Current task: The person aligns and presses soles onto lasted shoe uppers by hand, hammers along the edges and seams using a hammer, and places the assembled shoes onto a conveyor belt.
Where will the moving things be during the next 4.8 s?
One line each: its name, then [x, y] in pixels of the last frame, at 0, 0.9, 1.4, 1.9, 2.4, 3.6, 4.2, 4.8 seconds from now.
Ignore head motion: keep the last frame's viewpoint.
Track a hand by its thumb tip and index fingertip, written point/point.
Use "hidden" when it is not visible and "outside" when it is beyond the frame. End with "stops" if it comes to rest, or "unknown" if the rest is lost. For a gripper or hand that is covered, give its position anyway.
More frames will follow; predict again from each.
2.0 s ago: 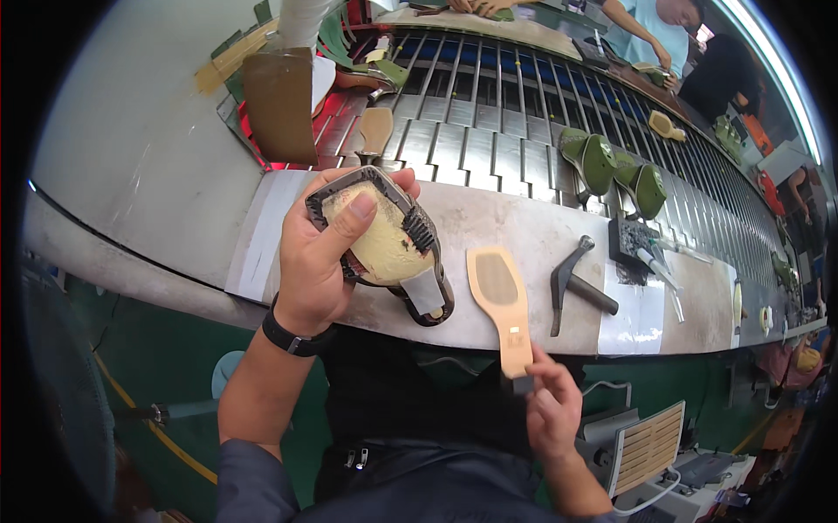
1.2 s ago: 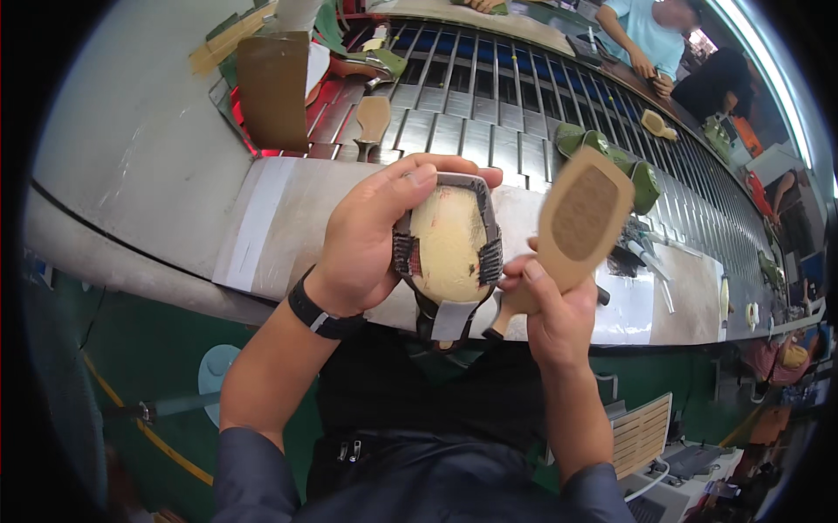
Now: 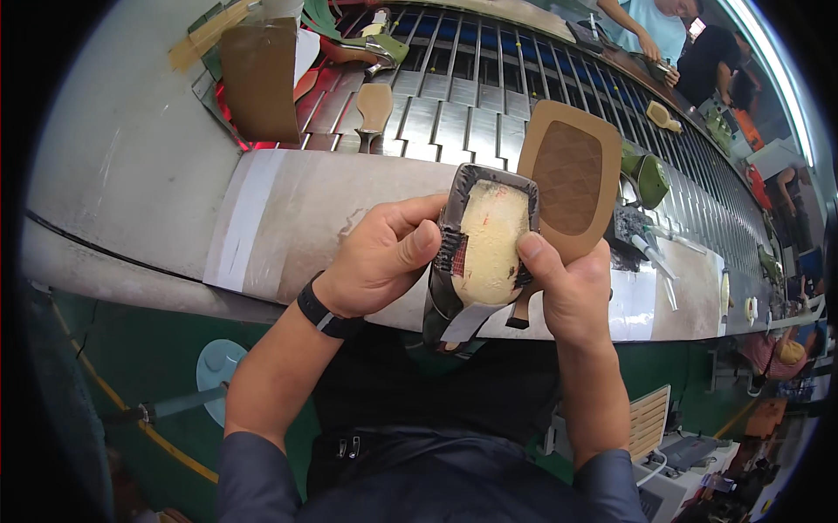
green lasted shoe upper with rhinestone strap: [482, 251] [448, 284] [432, 286] [428, 285] [423, 285] [422, 265] [427, 292] [373, 227]
tan heeled sole: [563, 203] [526, 346] [460, 344] [450, 344] [446, 344] [488, 278] [492, 269] [379, 316]
left hand: [424, 211]/[479, 199] [465, 253]/[467, 189] [420, 377]/[482, 238] [447, 397]/[474, 257] [445, 397]/[471, 259] [391, 148]/[468, 166] [446, 201]/[480, 166] [307, 223]/[348, 207]
right hand: [523, 235]/[516, 206] [508, 361]/[484, 352] [464, 362]/[438, 382] [463, 374]/[433, 367] [455, 369]/[424, 377] [510, 270]/[458, 288] [522, 272]/[472, 280] [402, 357]/[386, 350]

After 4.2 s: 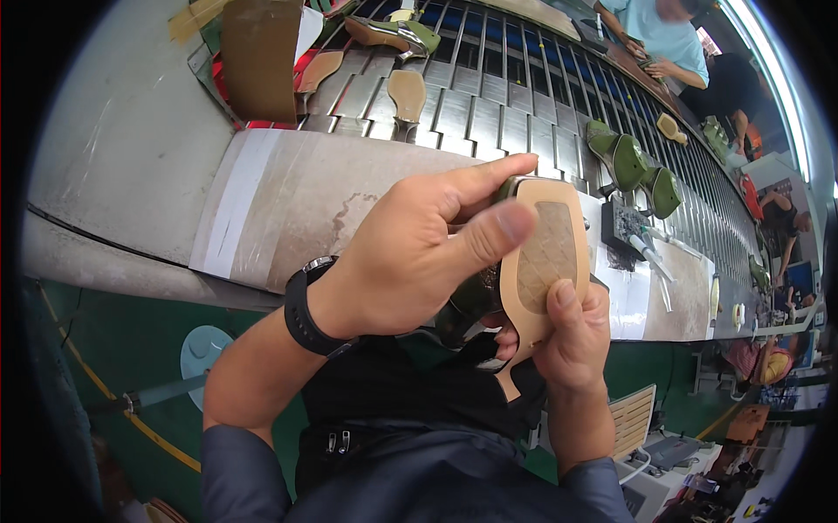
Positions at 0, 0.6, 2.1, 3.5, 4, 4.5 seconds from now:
green lasted shoe upper with rhinestone strap: [477, 288] [431, 221] [342, 274] [382, 296] [383, 273] [371, 272]
tan heeled sole: [541, 268] [434, 312] [310, 311] [403, 310] [391, 325] [377, 319]
left hand: [524, 204]/[533, 168] [366, 213]/[408, 198] [269, 208]/[267, 213] [320, 175]/[385, 215] [337, 191]/[419, 238] [323, 199]/[409, 238]
right hand: [564, 272]/[510, 276] [451, 352]/[429, 345] [349, 334]/[386, 346] [440, 336]/[459, 272] [413, 317]/[409, 287] [395, 298]/[392, 272]

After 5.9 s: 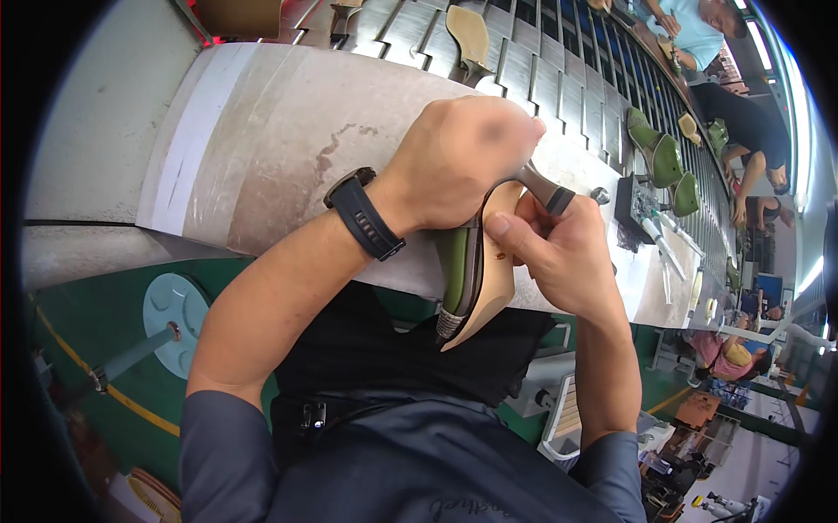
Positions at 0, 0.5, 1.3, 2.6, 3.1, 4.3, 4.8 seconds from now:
green lasted shoe upper with rhinestone strap: [460, 255] [459, 258] [462, 233] [429, 353] [419, 376] [479, 266] [479, 243]
tan heeled sole: [495, 261] [493, 259] [470, 270] [467, 342] [458, 362] [505, 294] [503, 267]
black cobbler's hammer: [598, 199] [598, 199] [598, 199] [598, 199] [598, 199] [598, 199] [580, 243]
left hand: [536, 121]/[526, 140] [535, 126]/[523, 142] [438, 305]/[436, 227] [431, 419]/[416, 321] [431, 432]/[429, 358] [467, 331]/[493, 215] [468, 278]/[481, 201]
right hand: [483, 216]/[514, 232] [472, 251]/[496, 239] [494, 261]/[516, 183] [454, 414]/[421, 369] [443, 432]/[419, 404] [458, 322]/[427, 322] [580, 254]/[583, 214]

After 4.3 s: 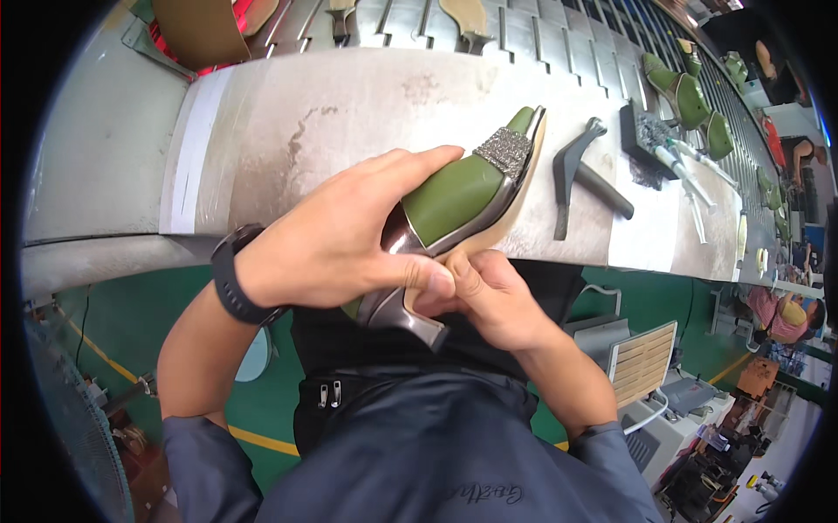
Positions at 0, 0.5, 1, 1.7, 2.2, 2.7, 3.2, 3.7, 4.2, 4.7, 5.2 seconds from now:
green lasted shoe upper with rhinestone strap: [452, 209] [455, 188] [467, 182] [479, 175] [479, 177] [472, 180] [448, 179] [461, 175] [449, 175] [460, 181] [452, 162]
tan heeled sole: [487, 235] [487, 209] [499, 183] [508, 155] [499, 171] [495, 172] [472, 204] [497, 191] [480, 196] [482, 192] [483, 166]
black cobbler's hammer: [576, 173] [569, 174] [601, 215] [602, 156] [594, 130] [556, 232] [519, 277] [487, 288] [520, 283] [593, 179] [572, 139]
left hand: [442, 277]/[453, 153] [450, 226]/[449, 146] [473, 221]/[497, 108] [466, 230]/[500, 115] [466, 227]/[495, 111] [461, 228]/[487, 107] [449, 199]/[451, 128] [457, 199]/[454, 147] [456, 186]/[453, 129] [474, 211]/[469, 137] [475, 189]/[457, 110]
right hand: [438, 271]/[418, 278] [588, 191]/[579, 145] [574, 208]/[562, 171] [553, 172]/[546, 136] [552, 131]/[542, 110] [499, 242]/[511, 192] [479, 263]/[495, 220] [448, 295]/[446, 253] [470, 275]/[477, 224] [535, 167]/[532, 142] [550, 100]/[538, 99]

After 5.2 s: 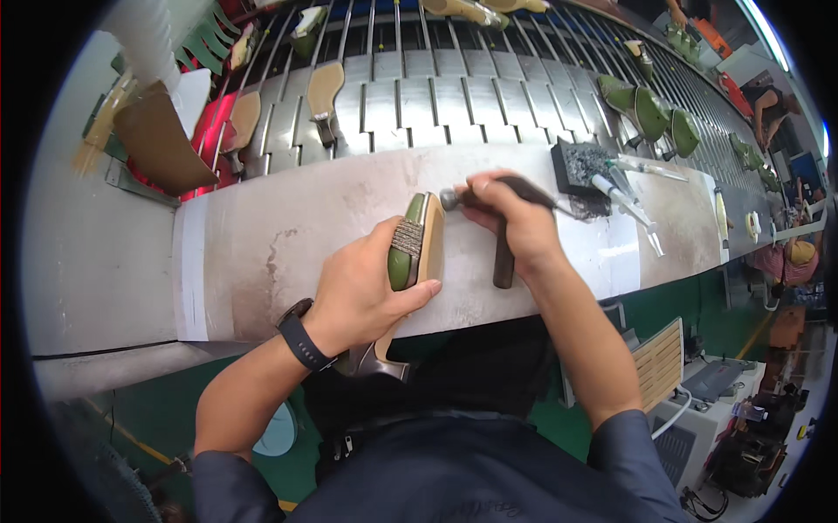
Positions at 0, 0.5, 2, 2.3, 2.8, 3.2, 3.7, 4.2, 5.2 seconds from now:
green lasted shoe upper with rhinestone strap: [405, 261] [382, 275] [333, 288] [334, 289] [339, 284] [339, 285] [339, 290] stops
tan heeled sole: [431, 259] [399, 277] [357, 282] [355, 280] [364, 280] [363, 277] [368, 281] [365, 281] [364, 265]
black cobbler's hammer: [508, 209] [565, 319] [455, 325] [445, 371] [444, 440] [434, 382] [430, 339] [430, 335] [386, 220]
left hand: [428, 280]/[400, 215] [420, 297]/[397, 200] [397, 337]/[350, 316] [367, 334]/[354, 320] [402, 343]/[347, 319] [378, 340]/[356, 324] [378, 349]/[359, 333] [375, 341]/[357, 331] [379, 354]/[359, 329]
right hand: [478, 181]/[471, 181] [524, 340]/[515, 272] [431, 327]/[420, 306] [409, 381]/[396, 348] [403, 437]/[391, 414] [399, 388]/[390, 351] [401, 360]/[391, 326] [408, 352]/[398, 320] [347, 249]/[346, 240]

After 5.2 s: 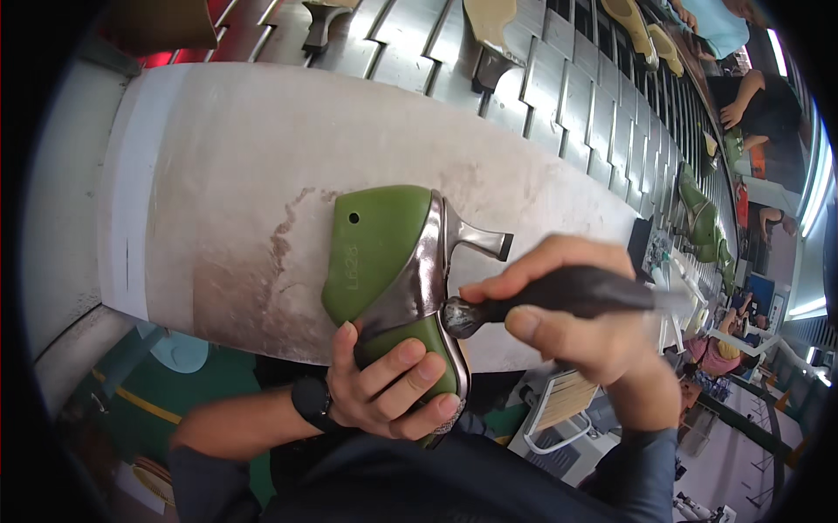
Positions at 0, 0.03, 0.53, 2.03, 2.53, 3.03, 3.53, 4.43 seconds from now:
green lasted shoe upper with rhinestone strap: [397, 294] [398, 295] [385, 270] [292, 201] [623, 110] [610, 107] stops
tan heeled sole: [453, 281] [456, 282] [450, 310] [272, 286] [613, 154] hidden hidden hidden
black cobbler's hammer: [570, 294] [574, 306] [576, 259] [541, 290] stops
tan heeled sole: [492, 35] [492, 35] [492, 35] [492, 35] [492, 35] [492, 35] [525, 29] [570, 51]
green lasted shoe upper: hidden hidden hidden outside outside outside outside [258, 146]
left hand: [444, 399]/[455, 392] [445, 397]/[456, 393] [443, 366]/[438, 372] [139, 360]/[182, 232] [379, 298]/[377, 261] [383, 301]/[388, 266] outside [215, 248]/[170, 190]
right hand: [511, 316]/[498, 286] [516, 318]/[502, 289] [515, 285]/[495, 268] [511, 366]/[505, 313] [668, 173]/[651, 144] [544, 81]/[573, 41] [513, 75]/[516, 60] [566, 61]/[564, 51]

